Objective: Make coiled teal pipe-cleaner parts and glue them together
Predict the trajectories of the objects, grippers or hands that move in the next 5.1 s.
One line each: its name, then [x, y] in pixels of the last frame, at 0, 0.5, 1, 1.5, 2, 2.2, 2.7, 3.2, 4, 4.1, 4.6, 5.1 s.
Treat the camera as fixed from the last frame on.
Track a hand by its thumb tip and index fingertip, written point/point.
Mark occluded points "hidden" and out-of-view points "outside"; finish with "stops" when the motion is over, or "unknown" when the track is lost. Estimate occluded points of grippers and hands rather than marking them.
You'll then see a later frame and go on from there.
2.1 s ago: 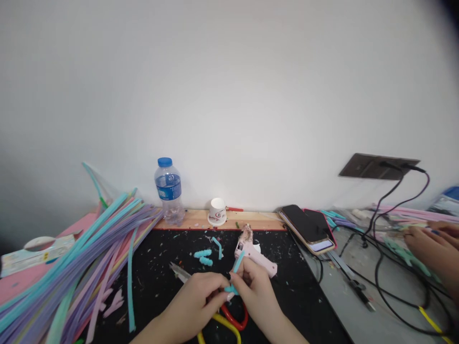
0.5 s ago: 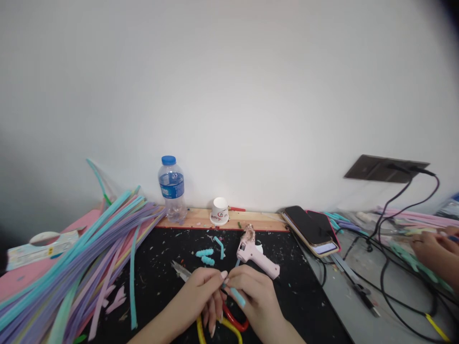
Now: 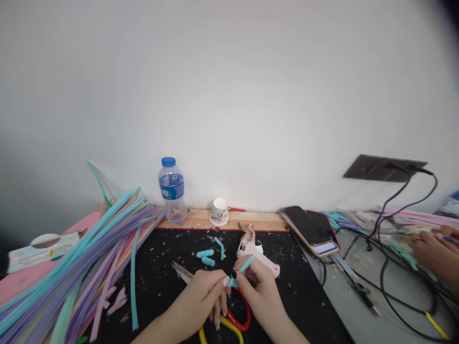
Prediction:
left hand: [228, 278]/[229, 298] [231, 281]/[235, 305] [232, 288]/[230, 308] [228, 287]/[229, 303] [227, 267]/[222, 291] [228, 267]/[224, 288] [229, 273]/[229, 290] [229, 281]/[231, 300] [230, 284]/[232, 298] [229, 284]/[231, 299] [233, 286]/[234, 296] [233, 273]/[229, 293]
right hand: [235, 272]/[236, 277] [233, 267]/[243, 277] [230, 273]/[237, 281] [231, 269]/[236, 277] [234, 278]/[232, 286] [234, 276]/[232, 283] [233, 273]/[236, 278] [229, 274]/[237, 275] [228, 275]/[236, 277] [229, 272]/[235, 277] [232, 267]/[234, 274] [233, 286]/[235, 297]

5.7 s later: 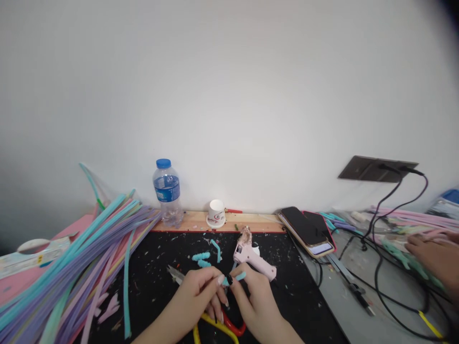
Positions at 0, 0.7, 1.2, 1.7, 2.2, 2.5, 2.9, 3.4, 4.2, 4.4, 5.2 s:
teal pipe-cleaner coil: [226, 282] [232, 288] [231, 288] [231, 290] [226, 288] [229, 292] [233, 302] [237, 271] [230, 274] [228, 275] [227, 283]
left hand: [227, 275]/[226, 293] [227, 282]/[229, 302] [226, 279]/[225, 299] [227, 280]/[226, 300] [226, 289]/[225, 301] [224, 292]/[226, 309] [226, 299]/[231, 314] [223, 284]/[217, 283] [215, 263]/[207, 298] [215, 260]/[214, 286] [226, 275]/[227, 297]
right hand: [235, 280]/[233, 291] [228, 273]/[236, 277] [230, 276]/[234, 279] [228, 277]/[234, 280] [226, 279]/[233, 283] [227, 275]/[233, 280] [227, 280]/[233, 289] [239, 256]/[241, 263] [238, 266]/[238, 273] [237, 270]/[235, 277] [233, 276]/[232, 285]

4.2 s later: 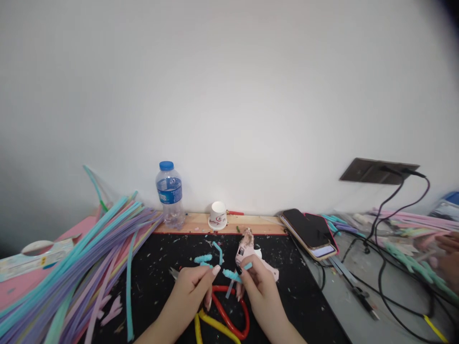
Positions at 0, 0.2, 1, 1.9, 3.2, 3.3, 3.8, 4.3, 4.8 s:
teal pipe-cleaner coil: [232, 276] [230, 278] [229, 285] [232, 290] [222, 284] [223, 284] [221, 278] [226, 287] [227, 289]
left hand: [218, 265]/[210, 301] [217, 262]/[217, 288] [228, 278]/[230, 300] [228, 280]/[230, 303] [225, 271]/[221, 297] [226, 270]/[222, 295] [228, 271]/[225, 291] [227, 284]/[227, 306] [230, 290]/[229, 308]
right hand: [240, 269]/[240, 276] [239, 273]/[238, 280] [235, 278]/[235, 288] [231, 278]/[236, 284] [234, 284]/[222, 292] [233, 284]/[223, 289] [235, 281]/[223, 282] [235, 280]/[235, 287] [233, 278]/[237, 284]

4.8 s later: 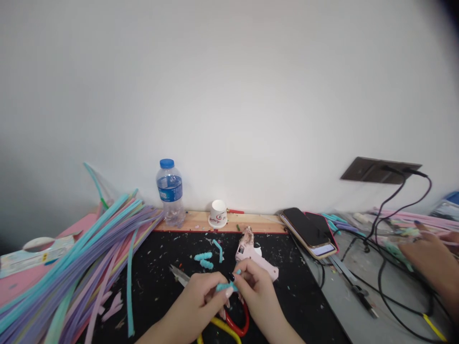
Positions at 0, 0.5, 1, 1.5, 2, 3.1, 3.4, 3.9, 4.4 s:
teal pipe-cleaner coil: [227, 287] [228, 295] [230, 283] [226, 283] [230, 287] [229, 292] [231, 293] [221, 273] [230, 275]
left hand: [230, 288]/[229, 306] [225, 293]/[226, 308] [228, 274]/[227, 296] [231, 277]/[228, 298] [229, 283]/[232, 304] [229, 292]/[232, 309] [230, 293]/[232, 304] [224, 274]/[223, 290] [228, 278]/[228, 297]

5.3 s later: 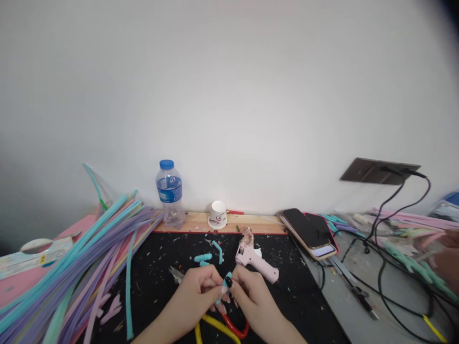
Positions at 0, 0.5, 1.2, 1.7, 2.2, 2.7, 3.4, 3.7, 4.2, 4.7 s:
teal pipe-cleaner coil: [225, 284] [226, 281] [224, 281] [228, 293] [229, 293] [227, 283] [225, 276] [219, 280] [227, 280] [224, 282]
left hand: [227, 288]/[225, 292] [231, 283]/[232, 286] [227, 285]/[227, 291] [227, 299]/[226, 304] [231, 295]/[231, 297] [228, 283]/[229, 287] [218, 263]/[227, 293] [220, 262]/[227, 293] [227, 271]/[228, 288] [230, 278]/[231, 291]
right hand: [230, 280]/[234, 297] [233, 273]/[238, 291] [230, 279]/[232, 295] [226, 288]/[233, 292] [232, 277]/[238, 295] [234, 276]/[237, 290] [238, 274]/[236, 290] [234, 281]/[222, 285] [232, 283]/[226, 283] [230, 287]/[229, 290]

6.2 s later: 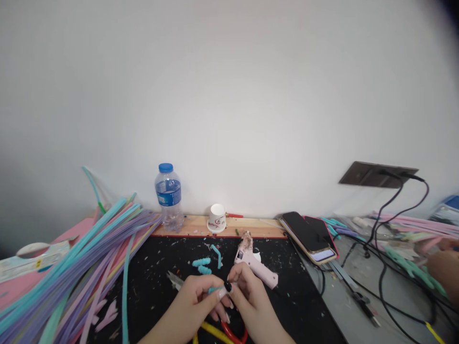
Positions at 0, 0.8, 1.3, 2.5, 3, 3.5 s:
teal pipe-cleaner coil: [217, 290] [224, 287] [221, 291] [227, 278] [225, 295] [225, 294]
left hand: [227, 289]/[232, 304] [226, 285]/[227, 303] [228, 289]/[227, 309] [224, 282]/[232, 277] [224, 293]/[225, 304] [223, 293]/[225, 298]
right hand: [231, 286]/[230, 285] [232, 281]/[236, 301] [233, 282]/[236, 305] [234, 285]/[231, 297] stops

